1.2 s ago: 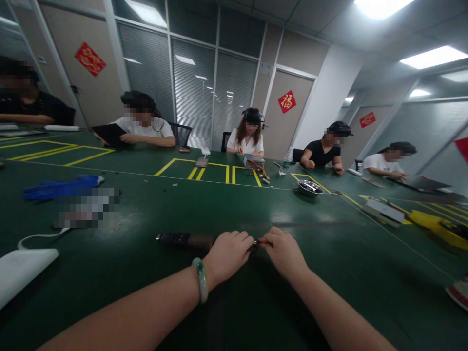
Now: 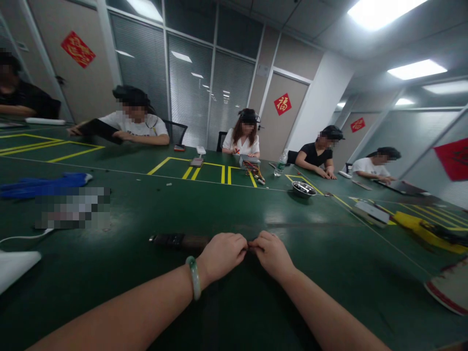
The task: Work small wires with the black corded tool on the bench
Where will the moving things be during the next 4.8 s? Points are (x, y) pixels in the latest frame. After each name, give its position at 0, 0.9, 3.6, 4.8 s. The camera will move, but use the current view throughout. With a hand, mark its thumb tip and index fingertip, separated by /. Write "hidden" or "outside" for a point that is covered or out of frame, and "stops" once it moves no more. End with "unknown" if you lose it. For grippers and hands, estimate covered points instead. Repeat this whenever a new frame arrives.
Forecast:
black corded electric screwdriver: (199, 244) (200, 243) (351, 246) (216, 231)
left hand: (245, 252)/(245, 251) (246, 257)/(252, 247) (246, 267)/(252, 243) (249, 260)/(244, 259)
right hand: (255, 246)/(250, 248) (257, 244)/(251, 245) (352, 245)/(376, 243) (237, 237)/(230, 225)

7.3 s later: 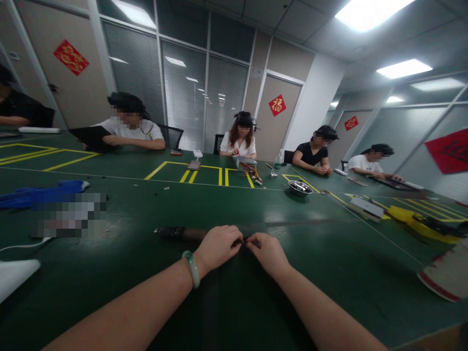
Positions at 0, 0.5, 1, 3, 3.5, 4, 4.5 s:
black corded electric screwdriver: (199, 236) (199, 237) (202, 235) (362, 249) (354, 247) (272, 224) (207, 227)
right hand: (250, 244)/(247, 243) (248, 241)/(242, 237) (251, 240)/(244, 240) (370, 258)/(383, 258) (370, 258)/(371, 251) (284, 234)/(283, 222) (239, 235)/(235, 214)

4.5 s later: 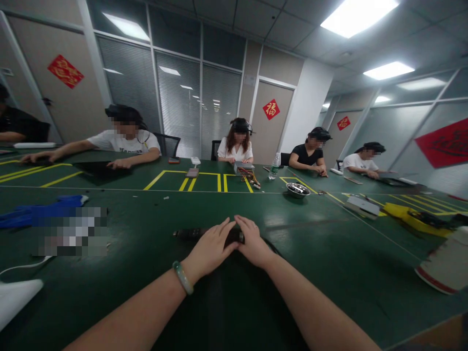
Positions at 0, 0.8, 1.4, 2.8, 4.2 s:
black corded electric screwdriver: (209, 235) (199, 243) (201, 242) (199, 243) (197, 242)
left hand: (236, 245)/(237, 224) (218, 251)/(225, 239) (239, 245)/(239, 245) stops
right hand: (241, 241)/(236, 221) (258, 236)/(256, 235) (252, 242)/(249, 243) (248, 244)/(244, 243) (248, 246)/(247, 246)

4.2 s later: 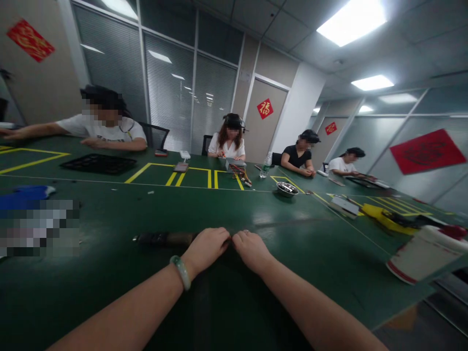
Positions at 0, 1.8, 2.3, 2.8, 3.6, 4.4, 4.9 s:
black corded electric screwdriver: (184, 240) (339, 248) (339, 248) (339, 248) (337, 243) (265, 224) (171, 250)
left hand: (227, 242)/(228, 244) (227, 251)/(227, 231) (225, 248)/(227, 232) (217, 262)/(226, 234) unknown

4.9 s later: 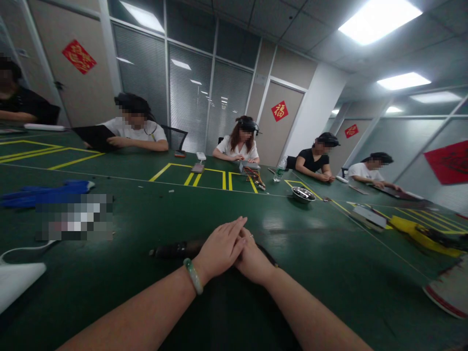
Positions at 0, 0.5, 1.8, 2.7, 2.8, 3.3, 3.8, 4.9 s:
black corded electric screwdriver: (195, 250) (200, 250) (206, 252) (206, 251) (205, 250) (203, 249) stops
left hand: (244, 239)/(248, 221) (243, 253)/(244, 239) (248, 253)/(248, 251) stops
right hand: (230, 256)/(225, 232) (279, 276)/(272, 258) (264, 241)/(263, 242) (257, 255)/(254, 253) (256, 254)/(253, 252) (254, 251)/(253, 251) (255, 248)/(254, 249) (254, 247)/(249, 240)

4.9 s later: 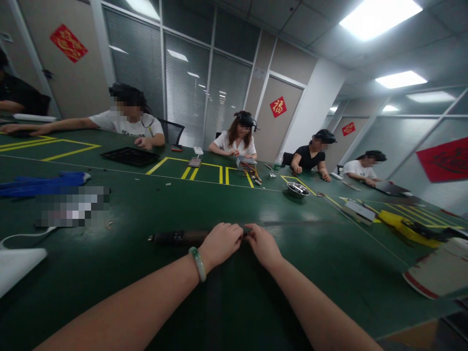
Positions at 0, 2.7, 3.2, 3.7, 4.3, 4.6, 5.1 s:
black corded electric screwdriver: (197, 237) (338, 246) (321, 234) (309, 226) (195, 229) (196, 230) (202, 231)
left hand: (241, 240)/(241, 239) (239, 245)/(240, 227) (241, 246)/(240, 228) (243, 246)/(243, 220) (238, 230)/(240, 214) (237, 238)/(240, 225) (237, 242)/(239, 235)
right hand: (249, 236)/(244, 230) (264, 218)/(267, 206) unknown

